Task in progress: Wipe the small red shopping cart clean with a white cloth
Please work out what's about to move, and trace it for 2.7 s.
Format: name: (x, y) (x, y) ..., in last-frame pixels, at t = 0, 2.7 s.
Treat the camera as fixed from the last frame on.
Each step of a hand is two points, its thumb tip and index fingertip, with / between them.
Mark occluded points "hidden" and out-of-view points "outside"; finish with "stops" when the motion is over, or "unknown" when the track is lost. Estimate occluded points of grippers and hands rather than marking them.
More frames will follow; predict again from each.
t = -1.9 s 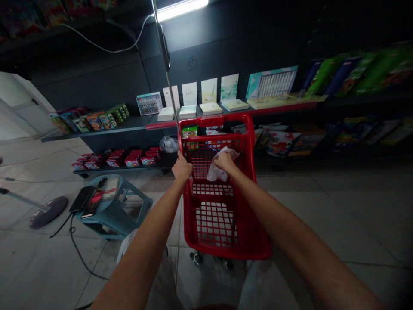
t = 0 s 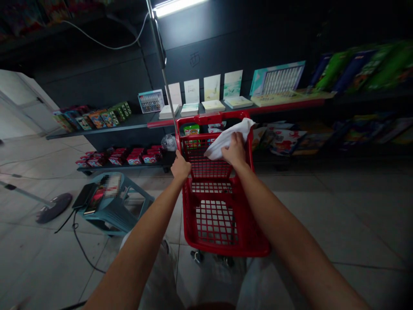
white cloth: (228, 139) (195, 180)
right hand: (223, 147)/(230, 133) (194, 173)/(196, 169)

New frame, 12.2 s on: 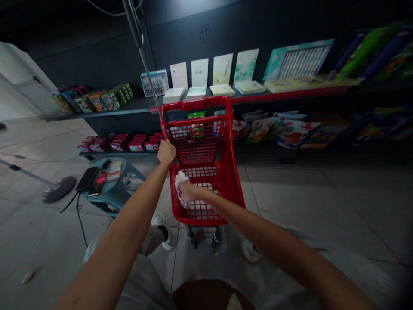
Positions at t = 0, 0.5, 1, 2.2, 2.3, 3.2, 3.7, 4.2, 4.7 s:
white cloth: hidden (181, 173) (181, 198) (184, 205) (180, 203) (187, 202) (187, 202) (183, 204) (200, 205)

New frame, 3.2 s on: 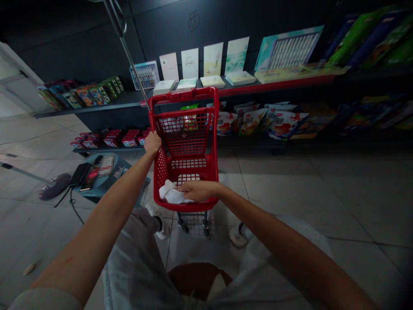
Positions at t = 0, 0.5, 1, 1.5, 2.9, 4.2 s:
small red shopping cart: (187, 159) (187, 158) (186, 158) (185, 158) (184, 155) (194, 149)
white cloth: (172, 193) (172, 193) (169, 195) (185, 195) (192, 187) (189, 162)
right hand: (187, 197)/(185, 203) (187, 199)/(182, 204) (182, 202)/(180, 207) (198, 196)/(196, 200) (201, 193)/(203, 194) (197, 162)/(201, 163)

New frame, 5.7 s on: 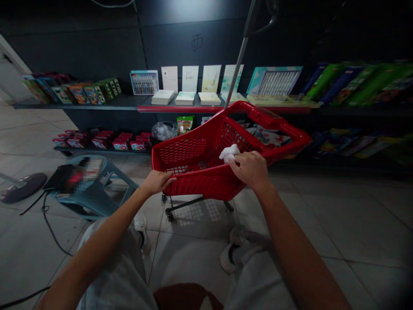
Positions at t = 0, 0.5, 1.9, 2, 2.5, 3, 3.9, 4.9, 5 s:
small red shopping cart: (216, 158) (218, 157) (207, 156) (207, 152) (206, 152) (208, 154) (205, 152) (206, 149) (207, 148)
white cloth: (229, 154) (177, 172) (214, 132) (193, 157) (201, 161) (246, 147) (237, 148) (196, 160) (196, 160)
left hand: (175, 179)/(169, 181) (176, 180)/(170, 182) (174, 179)/(168, 183) (173, 179)/(169, 182) (174, 179)/(166, 182) (173, 178)/(165, 180) (168, 175)/(167, 173) stops
right hand: (231, 158)/(234, 162) (180, 177)/(183, 176) (204, 154)/(202, 152) (189, 168)/(188, 167) (192, 167)/(192, 168) (228, 153)/(229, 152) (221, 157)/(220, 155) (188, 169)/(185, 165) (190, 170)/(185, 166)

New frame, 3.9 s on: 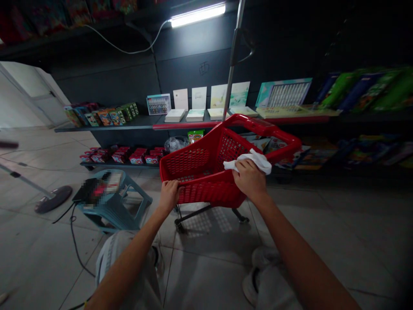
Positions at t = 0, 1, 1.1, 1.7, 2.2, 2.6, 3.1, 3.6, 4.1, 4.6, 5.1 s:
white cloth: (250, 161) (210, 173) (209, 173) (260, 160) (226, 170) (213, 172) (260, 160) (220, 172) (215, 172) (256, 162) (196, 179)
left hand: (182, 187)/(182, 186) (182, 186)/(182, 185) (183, 187)/(182, 186) (182, 187)/(183, 185) (184, 188)/(184, 185) (183, 190)/(184, 185) (183, 190)/(183, 186) (184, 190)/(184, 187) (184, 191)/(186, 187) (186, 193)/(186, 188) (187, 196)/(188, 187)
right hand: (235, 170)/(233, 168) (202, 182)/(199, 178) (204, 183)/(199, 179) (243, 166)/(240, 163) (215, 179)/(213, 175) (207, 180)/(204, 175) (242, 168)/(240, 163) (213, 183)/(208, 175) (215, 183)/(208, 175) (240, 172)/(237, 164) (190, 188)/(187, 183)

